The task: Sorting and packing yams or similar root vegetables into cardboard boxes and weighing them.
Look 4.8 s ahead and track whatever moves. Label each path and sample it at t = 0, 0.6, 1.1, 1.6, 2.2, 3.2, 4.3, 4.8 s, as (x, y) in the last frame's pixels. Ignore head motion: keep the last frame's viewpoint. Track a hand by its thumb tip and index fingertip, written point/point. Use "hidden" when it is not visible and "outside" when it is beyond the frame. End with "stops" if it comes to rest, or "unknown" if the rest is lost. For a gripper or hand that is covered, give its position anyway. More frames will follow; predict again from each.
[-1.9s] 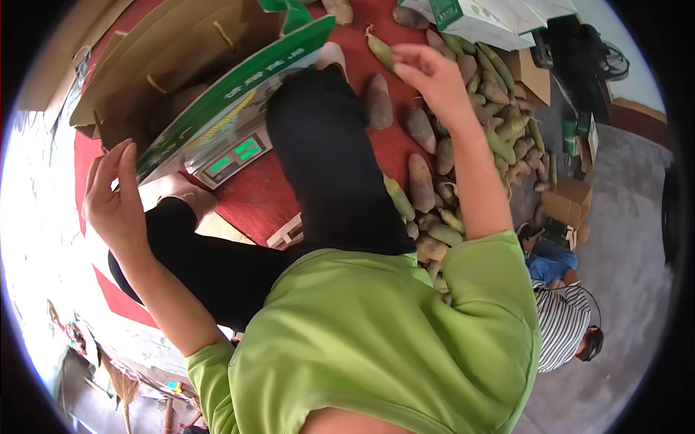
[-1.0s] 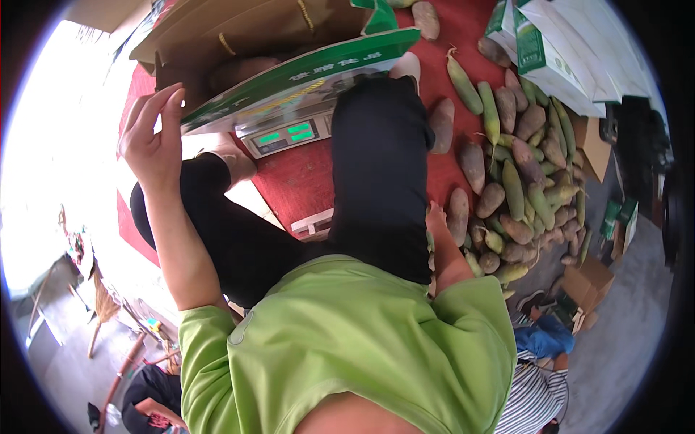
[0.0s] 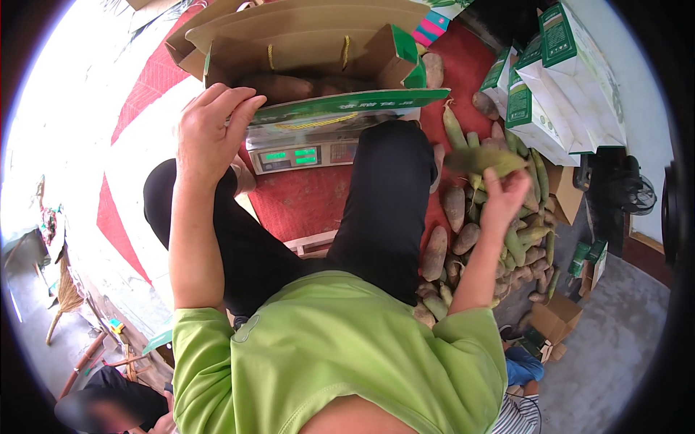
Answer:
green and white cardboard gift box: (315, 71) (298, 85) (309, 88) (317, 94) (332, 73) (309, 76) (310, 78) (318, 75)
green radish: (484, 162) (372, 44) (337, 74) stops
left hand: (259, 100)/(251, 95) (258, 92)/(250, 88) (254, 94)/(249, 87) (257, 98)/(253, 92) (263, 111)/(257, 97) (290, 128)/(294, 125) (199, 100)/(211, 97) (209, 90)/(220, 90)
right hand: (489, 169)/(511, 160) (379, 48)/(389, 9) (462, 162)/(464, 156) (438, 213)/(440, 208) (438, 219)/(438, 215) (397, 16)/(395, 11) (421, 74)/(415, 72) (425, 73)/(416, 72)

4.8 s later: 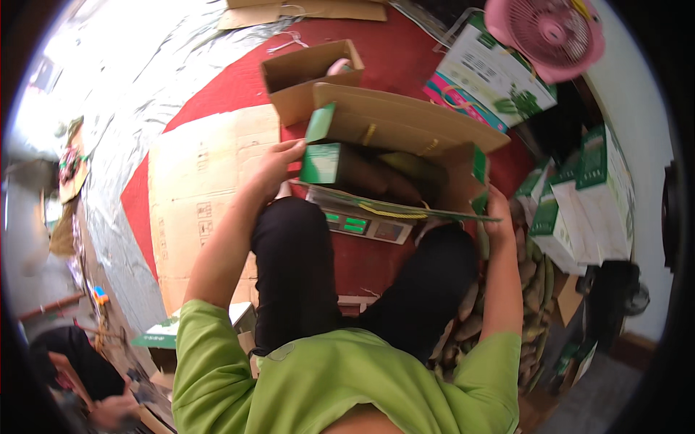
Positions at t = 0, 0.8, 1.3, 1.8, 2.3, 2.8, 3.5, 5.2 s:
green and white cardboard gift box: (396, 163) (244, 139) (154, 243) (183, 305) (168, 315) stops
green and white cardboard gift box: (605, 184) (605, 184) (605, 184) (605, 184) (605, 184) (605, 184) (612, 196) (612, 226)
left hand: (303, 141)/(309, 143) (147, 153)/(184, 150) (101, 266)/(123, 260) (125, 307)/(135, 305) (108, 241)/(112, 231) (347, 193)/(365, 186) (397, 211)/(402, 201) (382, 224)/(385, 214)
right hand: (481, 186)/(474, 182) (411, 80)/(397, 81) (222, 209)/(217, 201) (222, 296)/(221, 301) (179, 260)/(176, 251) (511, 153)/(513, 145) (578, 177)/(594, 180) (602, 218)/(612, 209)

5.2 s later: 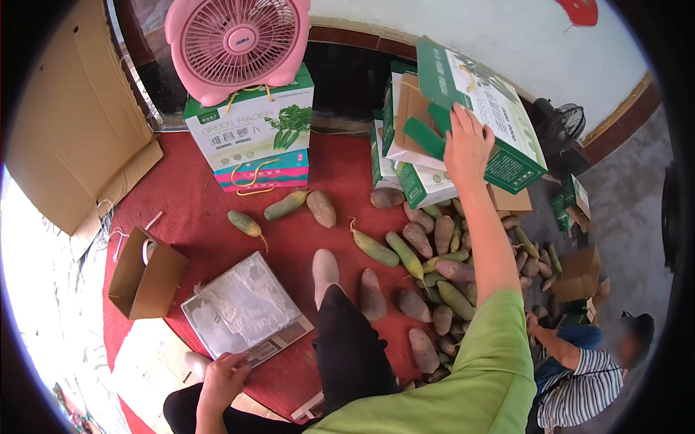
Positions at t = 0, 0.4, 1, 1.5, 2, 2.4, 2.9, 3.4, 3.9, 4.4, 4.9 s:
green and white cardboard gift box: (478, 114) (479, 118) (470, 101) (264, 202) (211, 312) (217, 327) (213, 324) (200, 335) (225, 349) (234, 341) (242, 338)
left hand: (246, 369)/(245, 357) (247, 371)/(246, 358) (240, 378)/(237, 363) (175, 363)/(155, 345) (120, 401)/(119, 375) (196, 398)/(184, 386) (210, 384)/(211, 373) (208, 381)/(209, 371) (194, 380)/(199, 365) (192, 375)/(196, 361) (185, 372)/(189, 358)
right hand: (452, 133)/(453, 112) (454, 140)/(454, 117) (538, 97)/(539, 100) (388, 131)/(376, 108) (237, 258)/(230, 249) (265, 244)/(263, 235) (250, 242)/(251, 231) (248, 326)/(243, 317) (313, 278)/(305, 257) (398, 379)/(400, 377) (403, 386)/(411, 383)

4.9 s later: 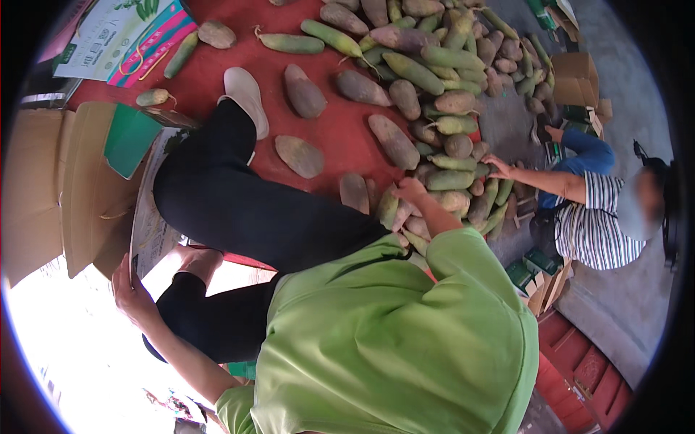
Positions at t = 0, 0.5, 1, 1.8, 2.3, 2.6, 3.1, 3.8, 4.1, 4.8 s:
green and white cardboard gift box: (125, 195) (121, 197) (120, 207) (110, 200) (120, 209) (120, 195) (123, 191) (123, 208) (118, 209) (118, 235)
green radish: (388, 206) (374, 192) (310, 114) hidden hidden hidden hidden (158, 188) (158, 188) hidden
brown oval root vegetable: (299, 156) (299, 156) (299, 156) (299, 156) (299, 156) (299, 156) (299, 156) (298, 134) (298, 124) (53, 246)
left hand: (129, 271)/(123, 254) (135, 277)/(128, 256) (140, 269)/(134, 253) (138, 267)/(133, 251) (137, 270)/(133, 255) (135, 271)/(130, 254) (133, 275)/(127, 254) (142, 281)/(135, 258) (142, 273)/(134, 256) (144, 268)/(137, 250)
right hand: (389, 195)/(399, 190) (369, 204)/(389, 187) (336, 107)/(347, 72) (141, 221)/(134, 217) (112, 140)/(106, 123) (347, 132)/(345, 127) (338, 174)/(344, 155) (305, 169)/(310, 134) (309, 149)/(314, 114) (90, 219)/(46, 213)

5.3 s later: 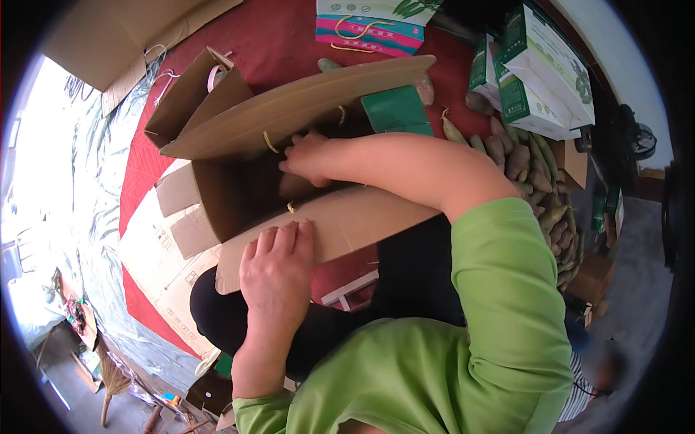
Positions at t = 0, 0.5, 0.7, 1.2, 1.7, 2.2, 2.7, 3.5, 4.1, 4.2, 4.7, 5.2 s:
green and white cardboard gift box: (293, 174) (290, 170) (301, 154) (325, 139) (314, 139) (318, 136) (314, 133) (323, 156) (298, 151) (297, 147) (294, 141) (317, 140)
brown oval root vegetable: (295, 182) (289, 173) (286, 170) (281, 162) stops
brown tapered root vegetable: (433, 283) (433, 283) (433, 283) (433, 283) (433, 283) (431, 287) (426, 291) (537, 184) hidden hidden hidden (333, 141)
left hand: (300, 249)/(301, 223) (299, 253)/(303, 225) (286, 241)/(296, 214) (265, 227)/(281, 201) (251, 217)/(262, 196) (248, 222)/(263, 198) (255, 230)/(270, 203) (281, 237)/(291, 210) (282, 234)/(292, 208) (275, 237)/(287, 210) (265, 227)/(281, 199) (275, 214)/(282, 196)
right hand: (320, 177)/(290, 167) (274, 188)/(266, 186) (270, 195)/(257, 187) (494, 187)/(495, 168) (423, 303)/(427, 299) (411, 275)/(424, 267) (410, 284)/(422, 265) (522, 202)/(565, 172) (310, 168)/(275, 152) (309, 166)/(280, 154) (361, 140)/(350, 111) (459, 221)/(461, 216)

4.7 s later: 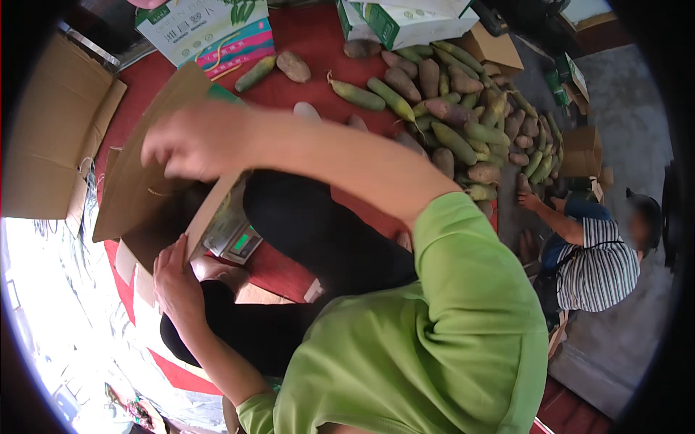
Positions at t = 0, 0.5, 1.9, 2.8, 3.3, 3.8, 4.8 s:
green and white cardboard gift box: (168, 190) (184, 179) (183, 193) (163, 217) (178, 206) (194, 178) (186, 176)
reddish-purple root vegetable: (357, 124) (357, 124) (355, 118) (159, 222) (178, 218) hidden hidden
left hand: (181, 262)/(182, 236) (180, 250)/(181, 234) (203, 252)/(193, 230) (202, 250)/(195, 231) (190, 251)/(190, 229) (178, 243)/(181, 226) (179, 255)/(180, 228)
right hand: (169, 172)/(154, 159) (393, 166)/(394, 160) (357, 143)/(375, 117) (189, 220)/(157, 194) (175, 172)/(160, 148) (429, 193)/(429, 190) (458, 241)/(456, 236)

